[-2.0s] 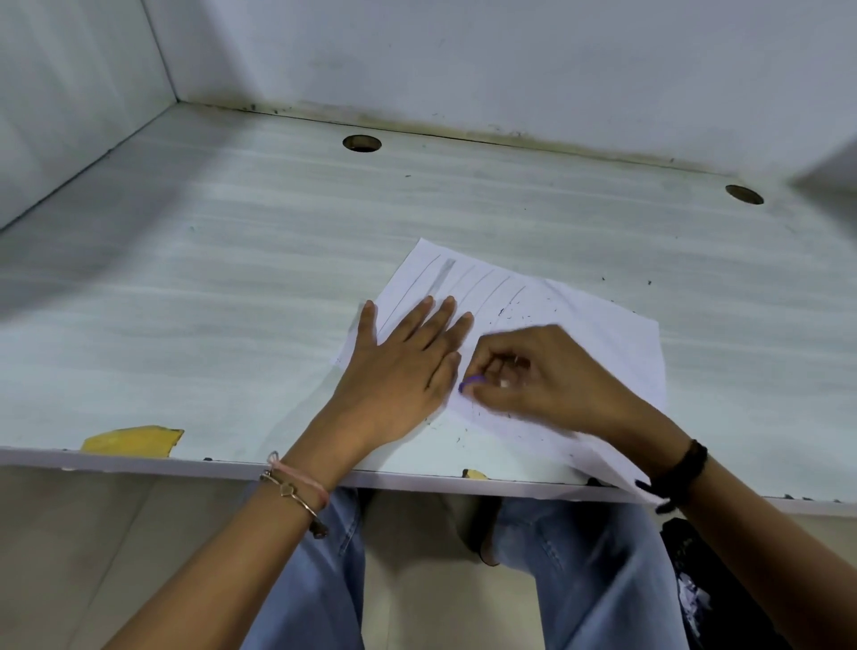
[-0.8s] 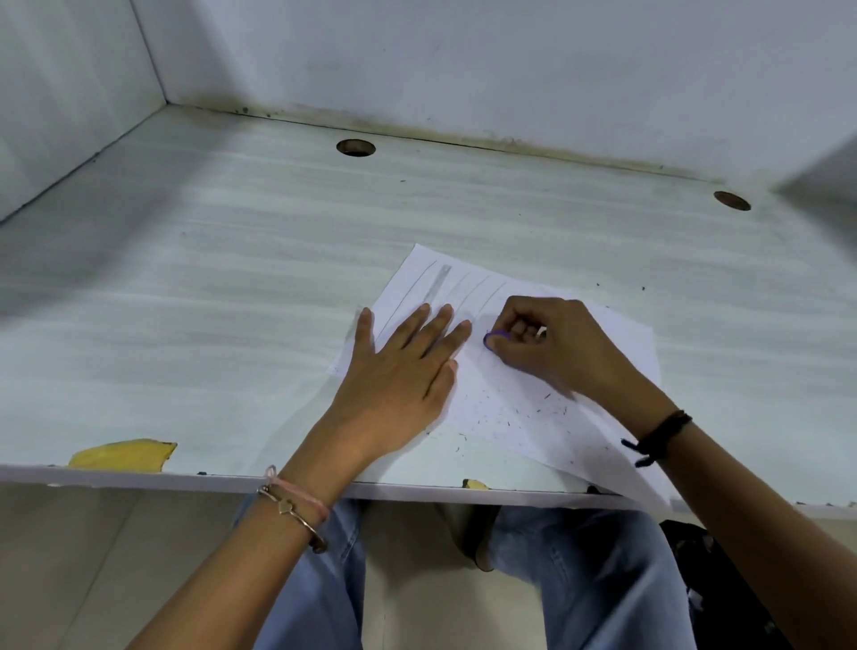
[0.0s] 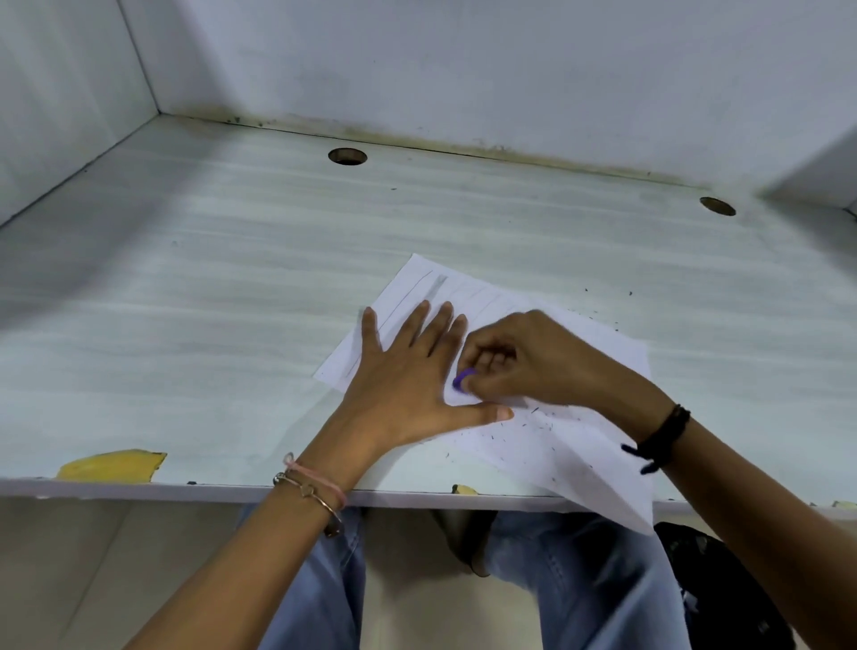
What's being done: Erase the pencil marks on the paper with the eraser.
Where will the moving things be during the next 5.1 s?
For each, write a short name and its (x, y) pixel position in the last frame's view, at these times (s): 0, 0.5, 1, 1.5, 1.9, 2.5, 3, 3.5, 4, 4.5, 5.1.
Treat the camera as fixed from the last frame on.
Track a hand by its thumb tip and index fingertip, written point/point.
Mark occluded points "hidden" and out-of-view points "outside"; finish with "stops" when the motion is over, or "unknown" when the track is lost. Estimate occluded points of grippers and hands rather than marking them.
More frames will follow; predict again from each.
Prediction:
small purple eraser: (462, 379) (475, 345) (477, 349) (463, 373) (483, 343) (491, 332) (507, 319) (508, 332) (514, 320) (502, 331) (514, 315)
white paper sheet with pencil lines: (497, 378) (496, 377) (495, 378) (496, 376) (495, 378) (496, 378) (498, 382) (497, 399) stops
left hand: (506, 409)/(465, 309) (507, 408)/(466, 309) (504, 406)/(464, 308) (506, 407)/(465, 309) (503, 408)/(465, 308) (503, 405)/(465, 309) (502, 393)/(468, 312) (521, 378)/(487, 315) (517, 377)/(491, 301) stops
right hand: (468, 383)/(472, 383) (472, 355)/(481, 356) (474, 355)/(483, 356) (466, 379)/(473, 379) (484, 349)/(490, 349) (487, 337)/(496, 339) (509, 323)/(511, 327) (505, 340)/(504, 340) (514, 326)/(513, 330) (501, 337)/(501, 340) (513, 320)/(512, 324)

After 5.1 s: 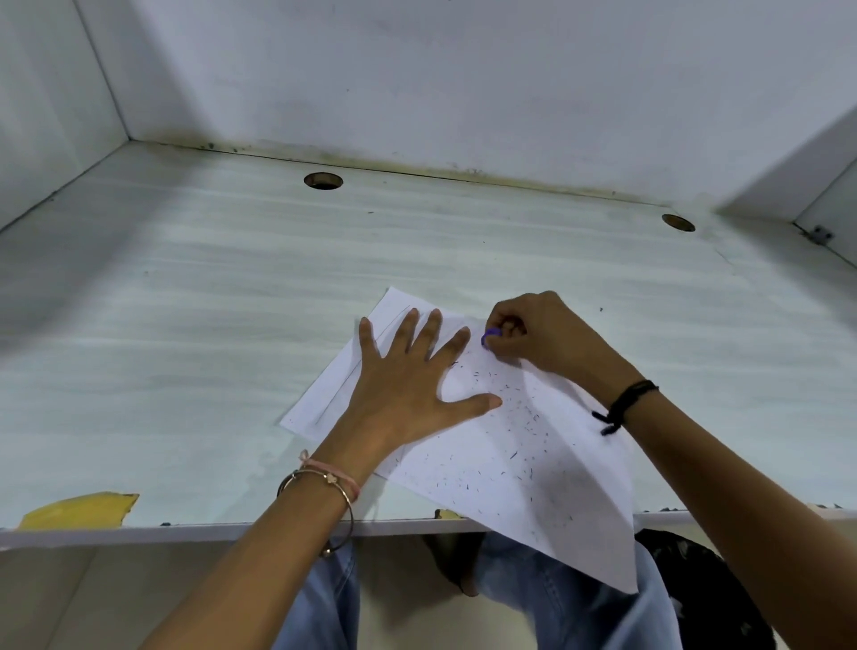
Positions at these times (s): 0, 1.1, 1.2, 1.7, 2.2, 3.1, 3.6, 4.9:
small purple eraser: (490, 335) (482, 357) (493, 338) (500, 333) (501, 332) (520, 301) (477, 342) (433, 385)
white paper sheet with pencil lines: (474, 418) (474, 419) (473, 419) (474, 418) (475, 419) (476, 419) (480, 404) (479, 398)
left hand: (494, 396)/(468, 322) (494, 396)/(461, 317) (494, 396)/(464, 319) (505, 377)/(478, 313) (505, 379)/(478, 312) (478, 343)/(463, 308) (416, 338)/(435, 323) (402, 388)/(419, 343)
right hand: (489, 340)/(489, 344) (479, 367)/(479, 369) (489, 344)/(494, 345) (499, 342)/(498, 341) (502, 337)/(501, 341) (516, 308)/(516, 311) (475, 349)/(474, 353) (428, 395)/(433, 397)

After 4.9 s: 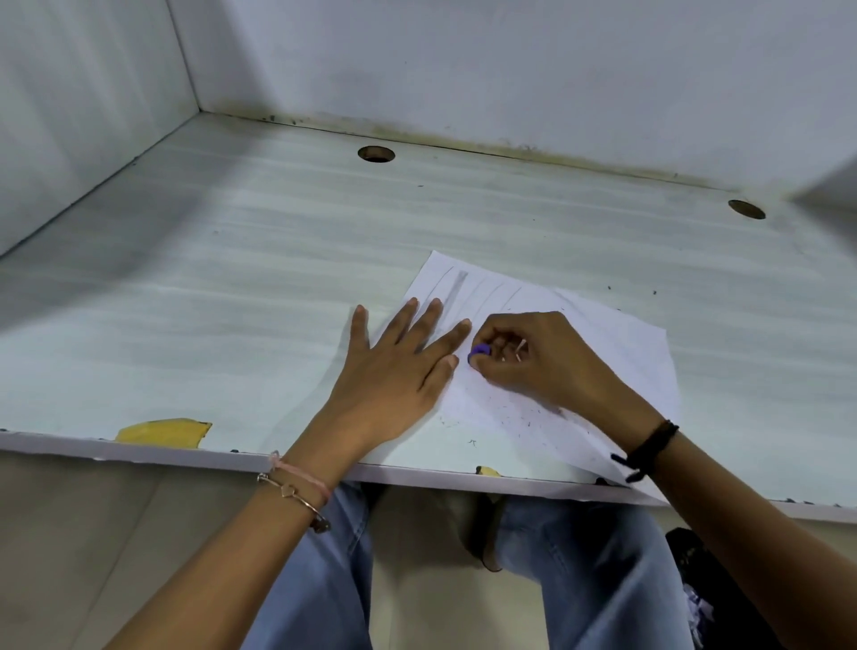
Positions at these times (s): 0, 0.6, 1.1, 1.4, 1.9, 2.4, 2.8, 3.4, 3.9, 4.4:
small purple eraser: (479, 351) (478, 357) (462, 400) (490, 411) (495, 418) (514, 423) (537, 429) (496, 345) (479, 353) (490, 324)
left hand: (449, 353)/(466, 312) (448, 353)/(466, 310) (451, 354)/(466, 312) (450, 353)/(466, 310) (450, 353)/(466, 311) (448, 352)/(467, 312) (446, 353)/(466, 313) (510, 398)/(472, 317) stops
right hand: (474, 361)/(479, 363) (470, 369)/(477, 369) (460, 412)/(452, 405) (490, 416)/(481, 409) (494, 422)/(484, 417) (512, 429)/(501, 422) (534, 436)/(524, 433) (500, 356)/(495, 351) (486, 364)/(478, 363) (489, 334)/(489, 334)

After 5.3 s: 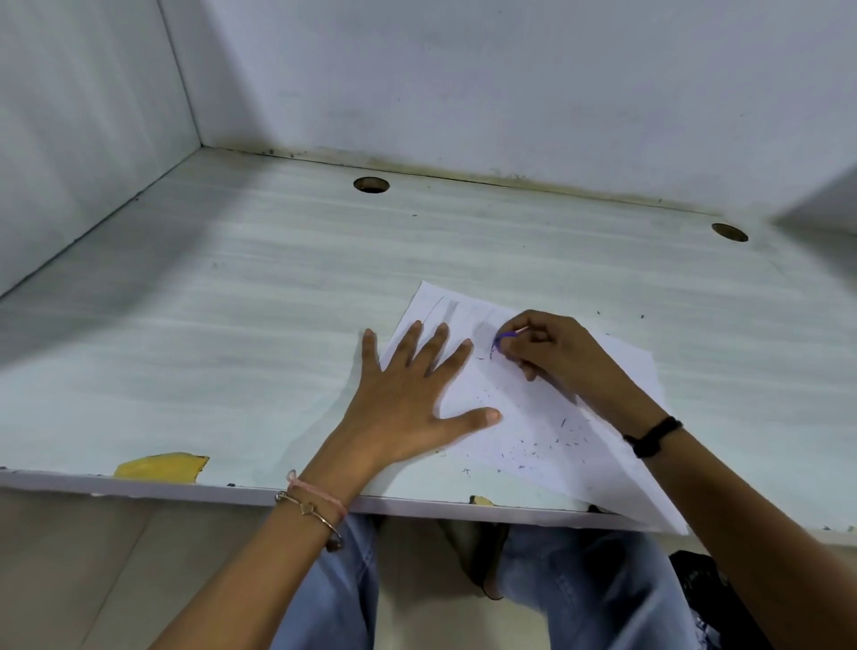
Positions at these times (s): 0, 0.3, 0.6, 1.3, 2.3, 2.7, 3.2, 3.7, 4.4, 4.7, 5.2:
small purple eraser: (503, 338) (502, 360) (489, 356) (506, 333) (535, 319) (531, 315) (506, 325) (511, 328) (527, 313) (499, 347) (447, 385)
white paper sheet with pencil lines: (517, 395) (520, 415) (516, 416) (512, 414) (513, 416) (512, 417) (511, 416) (511, 417) (511, 415) (516, 410) (509, 397)
left hand: (494, 412)/(469, 334) (523, 403)/(480, 339) (513, 402)/(482, 323) (513, 400)/(482, 322) (527, 373)/(495, 317) (527, 374)/(496, 311) (527, 373)/(497, 310) (526, 372)/(491, 307) (497, 342)/(477, 310) (464, 314)/(474, 305) (476, 433)/(437, 341)
right hand: (505, 346)/(501, 347) (504, 364)/(505, 364) (488, 363)/(487, 366) (506, 336)/(506, 341) (540, 322)/(535, 326) (532, 318)/(531, 323) (507, 332)/(509, 337) (506, 333)/(508, 336) (527, 315)/(526, 321) (499, 351)/(496, 356) (453, 380)/(446, 380)

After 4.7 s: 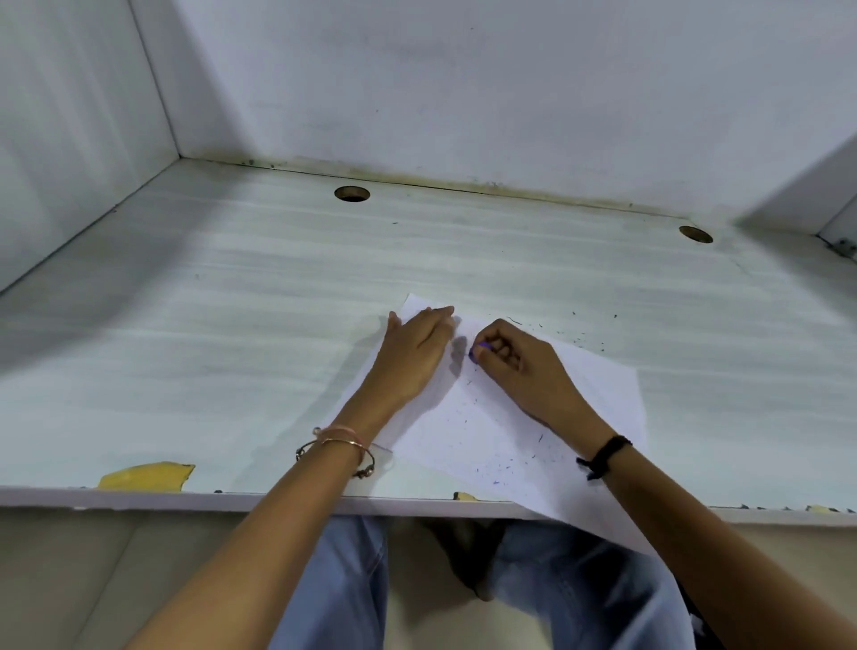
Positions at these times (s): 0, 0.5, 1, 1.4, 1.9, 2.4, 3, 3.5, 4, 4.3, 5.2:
small purple eraser: (479, 348) (429, 386) (428, 406) (418, 417) (422, 394) (427, 385) (425, 400) (418, 410) (441, 364) (441, 368) (459, 373)
left hand: (444, 317)/(454, 308) (458, 431)/(419, 344) (455, 435)/(419, 341) (454, 437)/(418, 340) (455, 437)/(420, 341) (455, 437)/(420, 341) (456, 438)/(421, 341) (456, 440)/(420, 342) (456, 439)/(422, 343) (456, 438)/(421, 342) (475, 408)/(432, 334)
right hand: (479, 352)/(476, 357) (435, 381)/(428, 381) (431, 413)/(425, 407) (421, 423)/(414, 415) (424, 404)/(422, 399) (425, 389)/(427, 386) (425, 403)/(426, 402) (422, 419)/(420, 417) (442, 369)/(438, 369) (438, 372)/(436, 373) (460, 380)/(458, 377)

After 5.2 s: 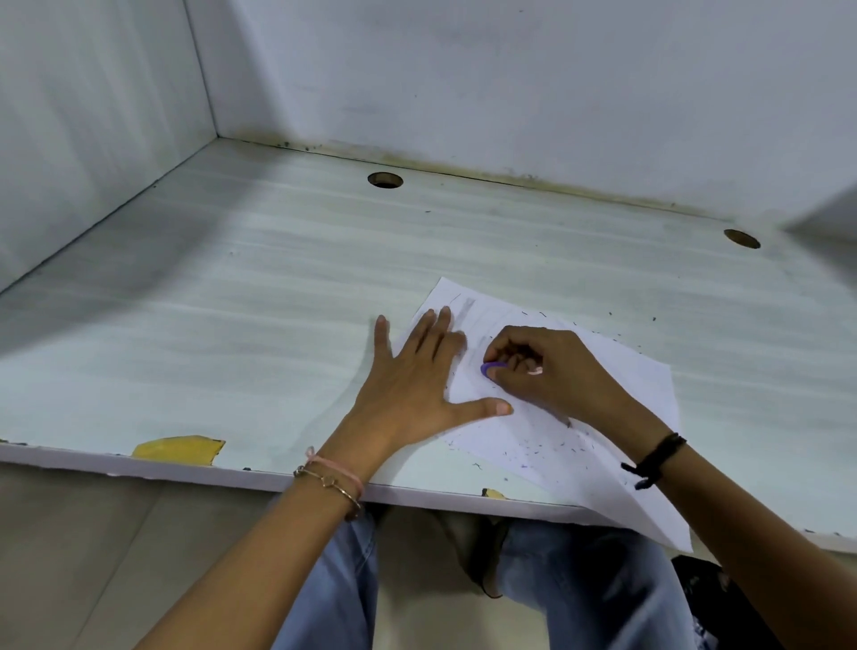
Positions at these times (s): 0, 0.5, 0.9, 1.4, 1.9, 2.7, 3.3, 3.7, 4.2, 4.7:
small purple eraser: (491, 367) (481, 341) (468, 365) (486, 329) (471, 359) (483, 341) (509, 347) (505, 351) (499, 334) (496, 332)
left hand: (507, 404)/(464, 326) (502, 402)/(467, 315) (504, 402)/(467, 315) (505, 402)/(466, 316) (504, 403)/(468, 316) (504, 403)/(466, 317) (500, 384)/(465, 321) (518, 384)/(474, 316) (517, 385)/(486, 308) (517, 385)/(488, 309)
right hand: (492, 374)/(490, 371) (482, 348)/(479, 350) (472, 367)/(470, 370) (486, 333)/(487, 335) (472, 368)/(472, 372) (485, 343)/(488, 344) (520, 354)/(510, 343) (505, 359)/(501, 355) (499, 341)/(496, 343) (499, 341)/(495, 343)

